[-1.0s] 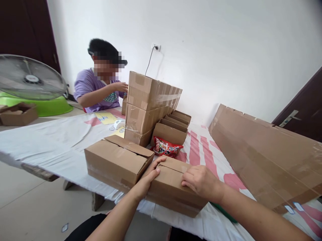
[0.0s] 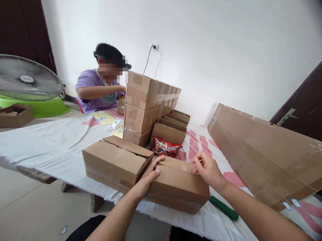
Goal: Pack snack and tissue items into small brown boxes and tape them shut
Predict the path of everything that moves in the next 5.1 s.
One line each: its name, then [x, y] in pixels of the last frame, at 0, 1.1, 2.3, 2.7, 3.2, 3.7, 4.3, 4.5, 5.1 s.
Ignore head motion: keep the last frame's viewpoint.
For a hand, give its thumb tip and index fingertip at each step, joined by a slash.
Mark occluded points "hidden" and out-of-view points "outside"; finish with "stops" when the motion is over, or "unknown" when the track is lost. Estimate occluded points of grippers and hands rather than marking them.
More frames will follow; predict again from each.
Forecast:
strip of clear tape: [188, 167] [188, 171] [188, 173] [188, 174] [187, 175] [188, 174] [188, 175] [190, 172] [200, 177]
right hand: [195, 159]/[195, 162] [187, 175]/[184, 169] [189, 166]/[184, 168] [189, 166]/[186, 170] [191, 170]/[185, 169] [187, 167]/[186, 171] [190, 170]/[186, 169] [190, 167]/[193, 167] [202, 177]/[201, 176]

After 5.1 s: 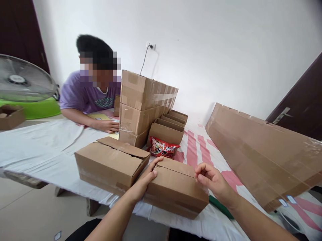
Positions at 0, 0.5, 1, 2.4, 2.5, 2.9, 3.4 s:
small brown cardboard box: [175, 187] [174, 183] [183, 188] [196, 189] [196, 186] [189, 180] [186, 179]
yellow snack box: hidden hidden hidden [190, 180] [192, 173] [204, 143] [193, 127]
strip of clear tape: [197, 177] outside hidden hidden hidden hidden hidden
left hand: [157, 169]/[163, 158] [157, 168]/[161, 157] [163, 182]/[163, 178] [170, 190]/[179, 186] [168, 185]/[179, 176] [161, 170]/[172, 158] [184, 133]/[183, 113]
right hand: [199, 177]/[198, 176] outside/[230, 230] [237, 215]/[233, 209] [199, 192]/[197, 181] [199, 188]/[197, 173] [213, 148]/[208, 142] [197, 131]/[198, 123]

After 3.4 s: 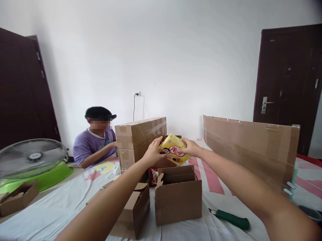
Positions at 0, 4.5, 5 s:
yellow snack box: [174, 149] [168, 184] [163, 178]
left hand: [168, 156]/[164, 141] [166, 183]/[172, 173] [143, 166]/[142, 164]

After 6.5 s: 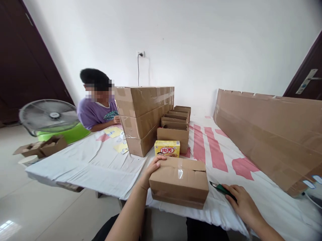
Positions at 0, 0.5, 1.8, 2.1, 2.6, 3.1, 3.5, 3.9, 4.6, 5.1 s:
small brown cardboard box: [179, 182] [177, 182] [178, 181] [176, 180] [171, 182] [170, 183] [169, 184] [175, 178] stops
green utility knife: [224, 191] [180, 160] [225, 188] stops
strip of clear tape: [180, 173] [180, 173] [180, 173] [180, 173] [178, 174] [175, 174] [172, 177] [209, 158] [249, 226] [246, 227]
right hand: [226, 193]/[222, 184] [189, 162]/[182, 156] [198, 154]/[193, 152] [184, 158]/[179, 162] [187, 176]/[178, 169] [181, 172]/[175, 173] [182, 172]/[172, 174] [212, 162]/[209, 156] [250, 225]/[240, 209] [253, 227]/[243, 218]

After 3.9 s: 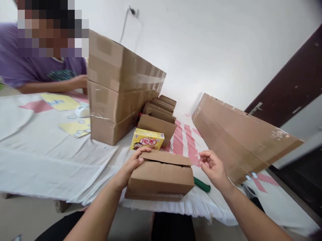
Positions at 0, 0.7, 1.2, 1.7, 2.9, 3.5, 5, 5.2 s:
small brown cardboard box: [160, 175] [160, 176] [160, 176] [160, 177] [161, 178] [165, 179] [174, 189] [175, 188]
strip of clear tape: [198, 157] [212, 213] [211, 215] [210, 216] [215, 212] hidden hidden hidden
left hand: [144, 157]/[150, 151] [145, 157]/[150, 150] [147, 157]/[150, 151] [146, 157]/[150, 150] [146, 157]/[150, 150] [146, 157]/[143, 152] [145, 188]/[149, 174] [146, 186]/[150, 172]
right hand: [200, 161]/[199, 155] [213, 212]/[208, 200] [216, 214]/[210, 208] [216, 218]/[214, 215] [218, 219]/[211, 207] [197, 182]/[192, 169] [177, 171]/[183, 182] [177, 172]/[184, 182]

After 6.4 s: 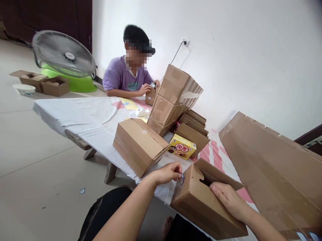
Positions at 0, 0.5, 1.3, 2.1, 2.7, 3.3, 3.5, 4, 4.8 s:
small brown cardboard box: [208, 199] [208, 199] [208, 199] [207, 199] [200, 173] [193, 169] stops
small blue-edged white label: [182, 178] [182, 177] [182, 179] [182, 178] [203, 184] [217, 207] [220, 216] [219, 220] [219, 214]
left hand: [184, 179]/[180, 174] [183, 177]/[180, 172] [182, 180]/[182, 172] [179, 180]/[183, 174] [202, 182]/[196, 181] [214, 208]/[211, 205] [219, 215]/[214, 210] [220, 225]/[216, 220] [218, 214]/[212, 216]
right hand: [211, 185]/[214, 198] [212, 185]/[214, 198] [212, 185]/[214, 198] [211, 184]/[214, 196] [200, 161]/[199, 165] [221, 216]/[222, 207] [222, 215]/[222, 218] [228, 221]/[223, 221] [223, 216]/[222, 215]

